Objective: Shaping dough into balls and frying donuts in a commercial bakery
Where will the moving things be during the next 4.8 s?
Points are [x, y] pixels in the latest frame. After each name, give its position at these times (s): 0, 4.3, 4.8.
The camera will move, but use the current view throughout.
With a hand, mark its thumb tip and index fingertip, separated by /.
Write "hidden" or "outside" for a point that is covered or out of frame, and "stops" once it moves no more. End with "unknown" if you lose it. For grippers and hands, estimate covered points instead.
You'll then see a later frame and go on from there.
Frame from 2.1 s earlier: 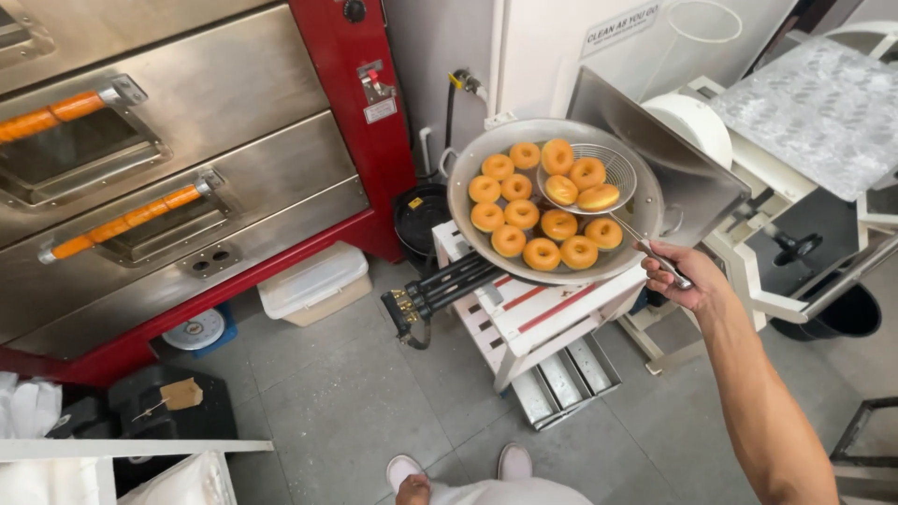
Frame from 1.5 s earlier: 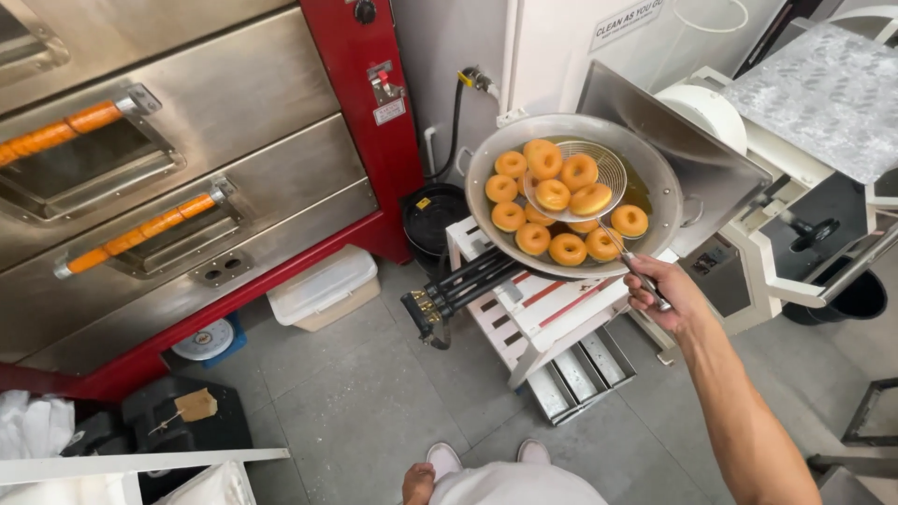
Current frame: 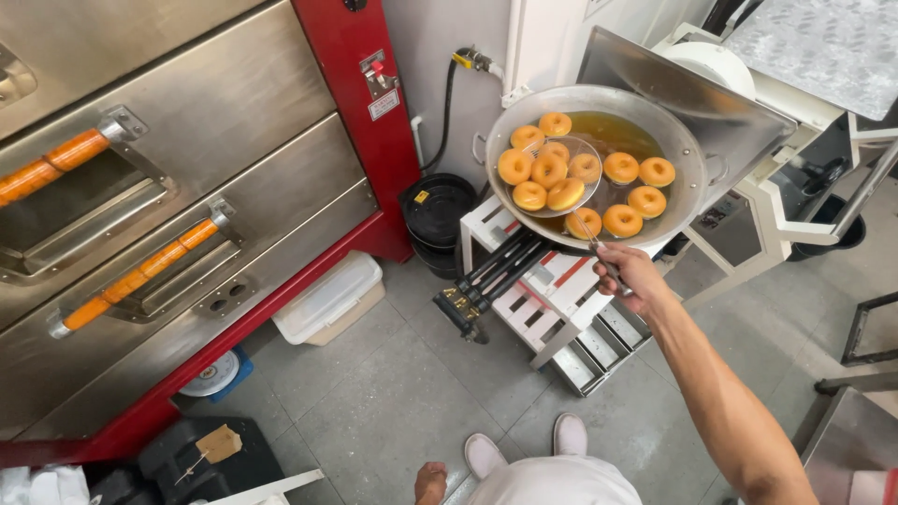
wire skimmer with metal handle: [570, 205] outside outside
batch of four fried donuts: [542, 180] [786, 37] [786, 37]
right hand: [599, 250]/[592, 251] outside outside

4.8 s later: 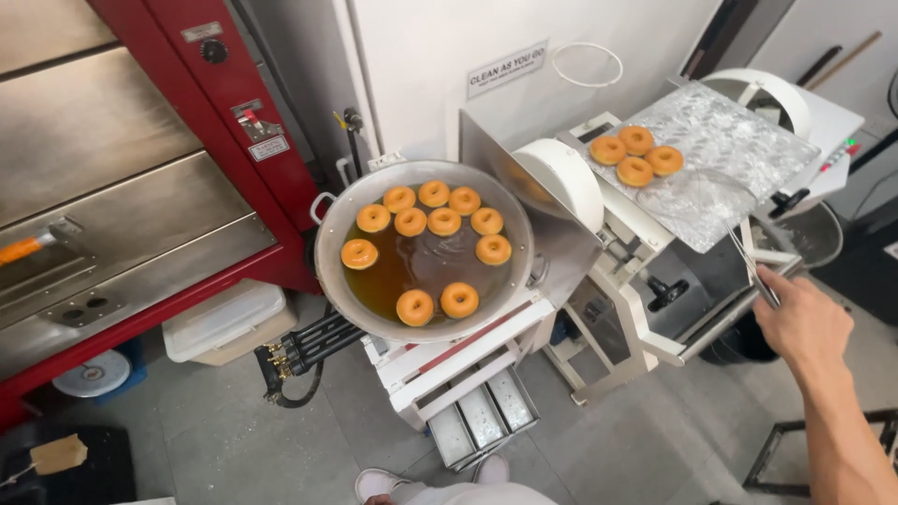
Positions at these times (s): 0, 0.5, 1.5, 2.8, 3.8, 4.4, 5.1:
wire skimmer with metal handle: [713, 205] [655, 147] [461, 263] [415, 279] [441, 241] [454, 247] [465, 302]
batch of four fried donuts: hidden hidden hidden [389, 249] [403, 207] [414, 214] [433, 262]
right hand: [760, 297]/[762, 269] [700, 214]/[691, 193] [494, 325]/[501, 318] [449, 304]/[449, 302] [504, 294]/[488, 284] [523, 296]/[506, 285] [515, 362]/[504, 347]

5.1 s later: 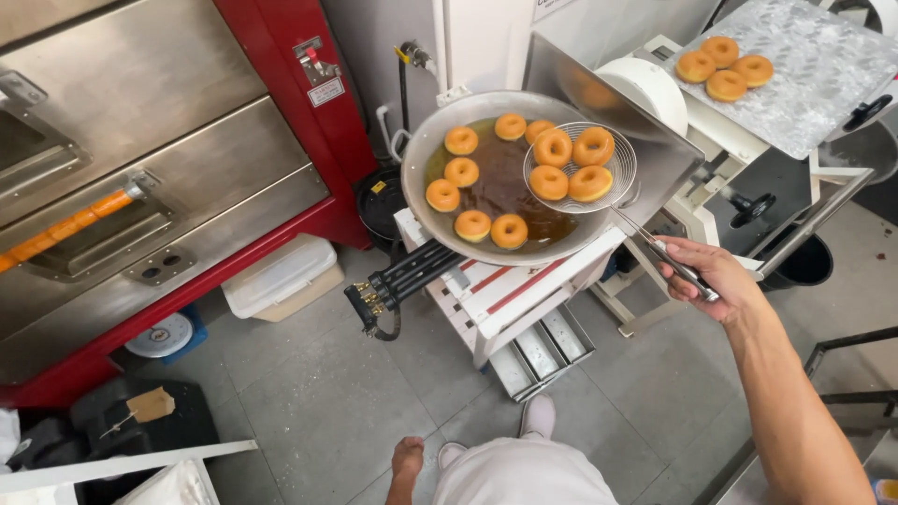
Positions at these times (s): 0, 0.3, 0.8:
wire skimmer with metal handle: [606, 202] [570, 209] [487, 214]
batch of four fried donuts: [571, 166] [533, 178] [449, 189]
left hand: [414, 448]/[425, 442] [416, 462]/[426, 454] outside/[419, 500]
right hand: [668, 252]/[650, 242] [633, 256]/[617, 248] [537, 251]/[529, 244]

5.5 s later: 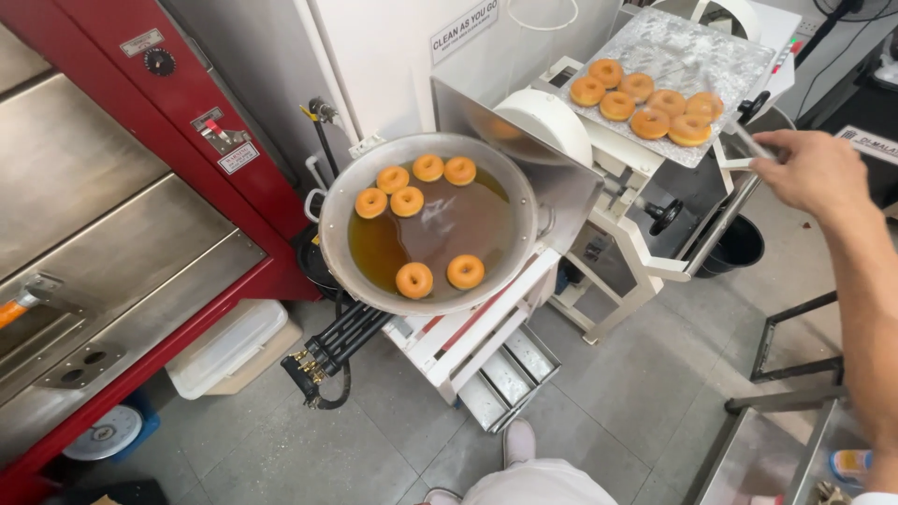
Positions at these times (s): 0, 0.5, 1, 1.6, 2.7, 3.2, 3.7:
wire skimmer with metal handle: [704, 107] [731, 84] [721, 55] [572, 103] [409, 217] [411, 212] [446, 205]
batch of four fried donuts: [421, 180] [421, 180] [421, 180] [421, 180] [395, 194] [401, 187] [420, 181]
right hand: [749, 162]/[753, 140] [786, 150]/[781, 130] [794, 151]/[800, 131] [659, 198]/[655, 172] [436, 248]/[437, 243] [444, 239]/[442, 234] [498, 242]/[490, 233]

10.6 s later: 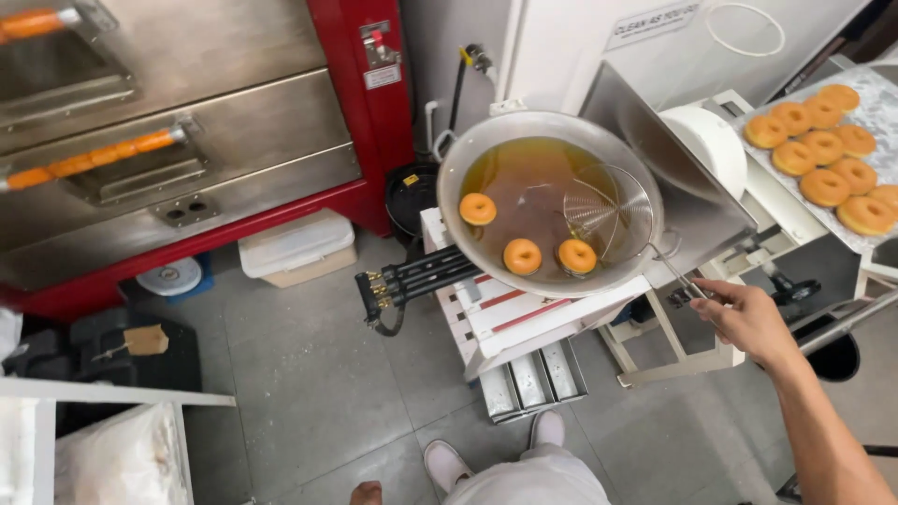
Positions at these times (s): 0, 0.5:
wire skimmer with metal handle: [615, 216] [542, 242]
left hand: [375, 482]/[379, 482] [433, 497]/[443, 488]
right hand: [698, 301]/[690, 284] [600, 287]/[591, 281]

